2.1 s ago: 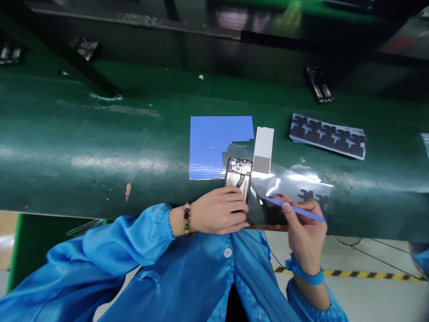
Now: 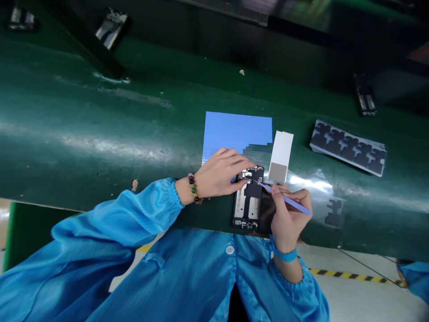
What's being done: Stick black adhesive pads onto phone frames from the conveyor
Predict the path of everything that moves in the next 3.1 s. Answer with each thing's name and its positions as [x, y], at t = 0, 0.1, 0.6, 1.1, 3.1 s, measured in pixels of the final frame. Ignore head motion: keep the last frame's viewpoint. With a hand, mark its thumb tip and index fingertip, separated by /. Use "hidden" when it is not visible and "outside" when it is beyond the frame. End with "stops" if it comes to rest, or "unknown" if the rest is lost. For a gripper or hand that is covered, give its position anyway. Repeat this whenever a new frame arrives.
purple tweezers: [286, 199] [286, 199] [286, 199] [286, 199] [393, 249]
black adhesive pad: [253, 186] [254, 186] [254, 186] [255, 186] [279, 52]
clear backing film: [312, 204] [312, 204] [312, 204] [312, 204] [369, 211]
empty clear backing film: [308, 183] [308, 183] [308, 183] [308, 183] [300, 198]
left hand: [247, 180]/[255, 167] [247, 179]/[254, 168] [247, 179]/[253, 169] [247, 180]/[256, 174] [302, 237]/[322, 205]
right hand: [274, 187]/[286, 200] [275, 187]/[286, 200] [274, 187]/[286, 200] [274, 187]/[285, 200] [371, 232]/[386, 234]

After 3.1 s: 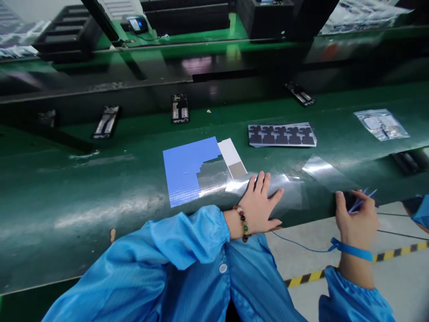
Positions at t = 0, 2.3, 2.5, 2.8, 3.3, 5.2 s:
purple tweezers: [361, 202] [297, 207] [278, 204] [280, 201] [286, 196] [262, 192]
black phone frame: [107, 122] [107, 122] [107, 122] [107, 122] [117, 114] [223, 202]
clear backing film: [330, 177] [263, 208] [248, 197] stops
empty clear backing film: [267, 190] [67, 297] stops
right hand: [337, 195]/[352, 191] [284, 208]/[288, 195] [263, 209]/[269, 193] [264, 205]/[272, 190] [271, 202]/[277, 187] [255, 199]/[255, 186]

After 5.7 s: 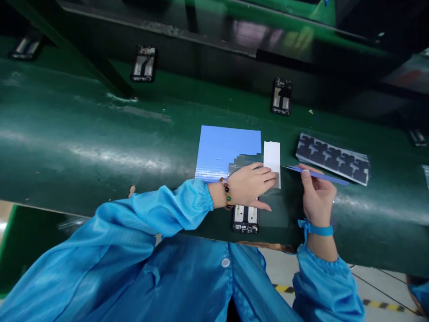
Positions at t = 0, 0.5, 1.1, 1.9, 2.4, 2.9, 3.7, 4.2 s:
purple tweezers: [316, 175] [312, 177] [327, 189] [272, 236] [314, 231] [368, 247] [299, 203] [298, 201]
black phone frame: [246, 207] [246, 207] [246, 207] [248, 201] stops
black adhesive pad: [324, 221] [324, 221] [324, 221] [324, 221] [328, 230] [330, 235] [267, 189] [267, 186]
left hand: [274, 213]/[276, 184] [273, 213]/[271, 185] [271, 214]/[272, 185] [237, 235]/[235, 234] [256, 236]/[250, 234] [312, 264]/[313, 235] [245, 185]/[250, 180] [248, 185]/[252, 181]
right hand: [304, 170]/[300, 166] [298, 172]/[308, 175] [312, 184]/[323, 190] [256, 232]/[266, 237] [310, 223]/[320, 227] [350, 235]/[367, 245] [288, 193]/[300, 205] [287, 189]/[299, 203]

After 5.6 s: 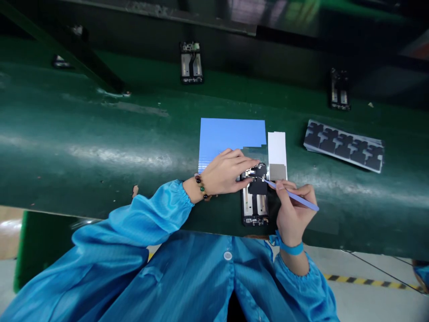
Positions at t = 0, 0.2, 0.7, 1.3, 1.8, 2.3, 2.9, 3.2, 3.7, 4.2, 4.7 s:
purple tweezers: [292, 195] [291, 195] [291, 194] [291, 194] [290, 194] [324, 194] [325, 189] [325, 189] [324, 190] [298, 141] [291, 146]
black phone frame: [255, 194] [255, 194] [255, 194] [255, 194] [255, 194] [255, 194] [277, 91] [292, 70] stops
black phone frame: [191, 63] [191, 63] [191, 63] [191, 63] [191, 63] [191, 63] [191, 63] [228, 58] [221, 55] [252, 192] [254, 194]
black adhesive pad: [259, 182] [258, 183] [258, 182] [258, 183] [259, 183] [259, 184] [282, 89] [295, 63] stops
left hand: [251, 178]/[259, 163] [251, 178]/[258, 163] [251, 178]/[258, 164] [250, 177]/[258, 164] [251, 178]/[261, 171] [250, 220]/[267, 204] [256, 106]/[273, 103] [247, 86]/[246, 69] [232, 57]/[222, 65] [255, 175]/[253, 155] [253, 178]/[257, 165]
right hand: [279, 184]/[291, 196] [277, 183]/[288, 196] [278, 183]/[289, 196] [278, 183]/[288, 195] [277, 183]/[288, 195] [315, 182]/[323, 190] [322, 180]/[325, 188] [319, 181]/[322, 188] [317, 182]/[318, 185] [291, 135]/[294, 138] [281, 140]/[291, 145]

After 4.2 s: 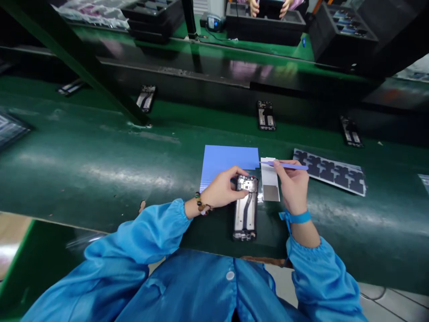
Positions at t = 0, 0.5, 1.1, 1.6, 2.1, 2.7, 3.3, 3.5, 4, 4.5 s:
purple tweezers: [284, 165] [281, 169] [278, 194] [278, 194] [297, 210] [311, 188] [310, 190] [309, 189] [305, 221] [275, 247]
left hand: [250, 193]/[248, 176] [249, 197]/[252, 186] [247, 195]/[252, 184] [248, 196]/[249, 195] [248, 196]/[248, 194] [248, 196]/[251, 193] [277, 209]/[276, 195] [275, 208]/[272, 197] [263, 215]/[260, 208] [242, 246]/[239, 242]
right hand: [277, 160]/[282, 163] [271, 164]/[281, 168] [266, 190]/[279, 196] [270, 189]/[282, 196] [286, 205]/[296, 211] [304, 182]/[313, 188] [297, 184]/[309, 189] [296, 184]/[306, 189] [294, 213]/[308, 223] [262, 239]/[274, 251]

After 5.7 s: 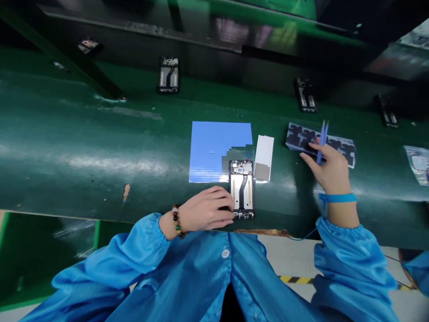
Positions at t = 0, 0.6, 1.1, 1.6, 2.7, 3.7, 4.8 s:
purple tweezers: [322, 141] [345, 160] [316, 198] [344, 199] [321, 194] [275, 186] [275, 185]
black adhesive pad: hidden hidden [268, 193] [288, 191] [291, 193] [243, 178] [244, 179]
sheet of black pads: [320, 145] [320, 144] [294, 193] [312, 194] stops
left hand: [233, 222]/[233, 219] [232, 221]/[232, 220] [259, 222]/[262, 205] [277, 221]/[279, 195] [278, 225]/[280, 199] [238, 175]/[246, 161] [239, 174]/[246, 161]
right hand: [305, 154]/[311, 142] [326, 172]/[328, 160] [304, 211]/[304, 198] [340, 193]/[329, 185] [310, 188]/[320, 192] [264, 177]/[274, 187] [264, 177]/[275, 186]

